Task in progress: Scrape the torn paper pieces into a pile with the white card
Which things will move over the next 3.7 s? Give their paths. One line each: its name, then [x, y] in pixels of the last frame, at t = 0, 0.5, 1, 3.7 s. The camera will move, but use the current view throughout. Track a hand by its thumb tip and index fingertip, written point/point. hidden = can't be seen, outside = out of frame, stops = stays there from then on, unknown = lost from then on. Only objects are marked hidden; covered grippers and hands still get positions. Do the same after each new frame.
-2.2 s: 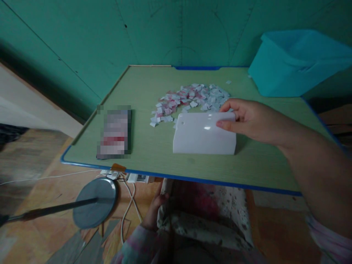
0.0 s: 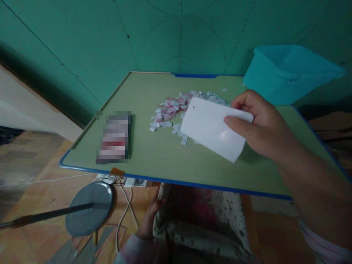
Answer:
white plastic card: [216, 128] [227, 121] [233, 116] [236, 123]
right hand: [227, 118]/[235, 112] [236, 110]/[245, 104] [241, 106]/[249, 100] [247, 111]/[240, 104]

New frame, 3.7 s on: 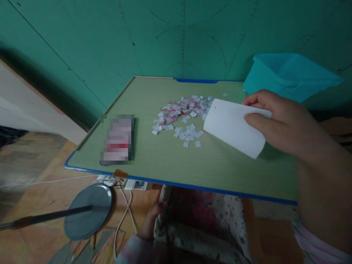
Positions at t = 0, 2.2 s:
white plastic card: [237, 128] [202, 167]
left hand: [167, 202]/[167, 181] [162, 204]/[166, 194]
right hand: [247, 116]/[240, 109] [220, 159]/[209, 155]

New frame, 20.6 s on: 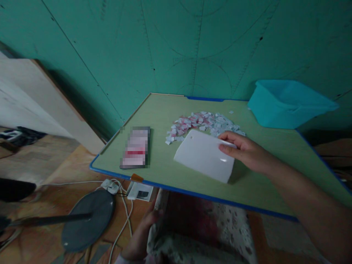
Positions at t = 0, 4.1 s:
white plastic card: [205, 155] [214, 146]
right hand: [219, 146]/[217, 147] [232, 138]/[230, 135]

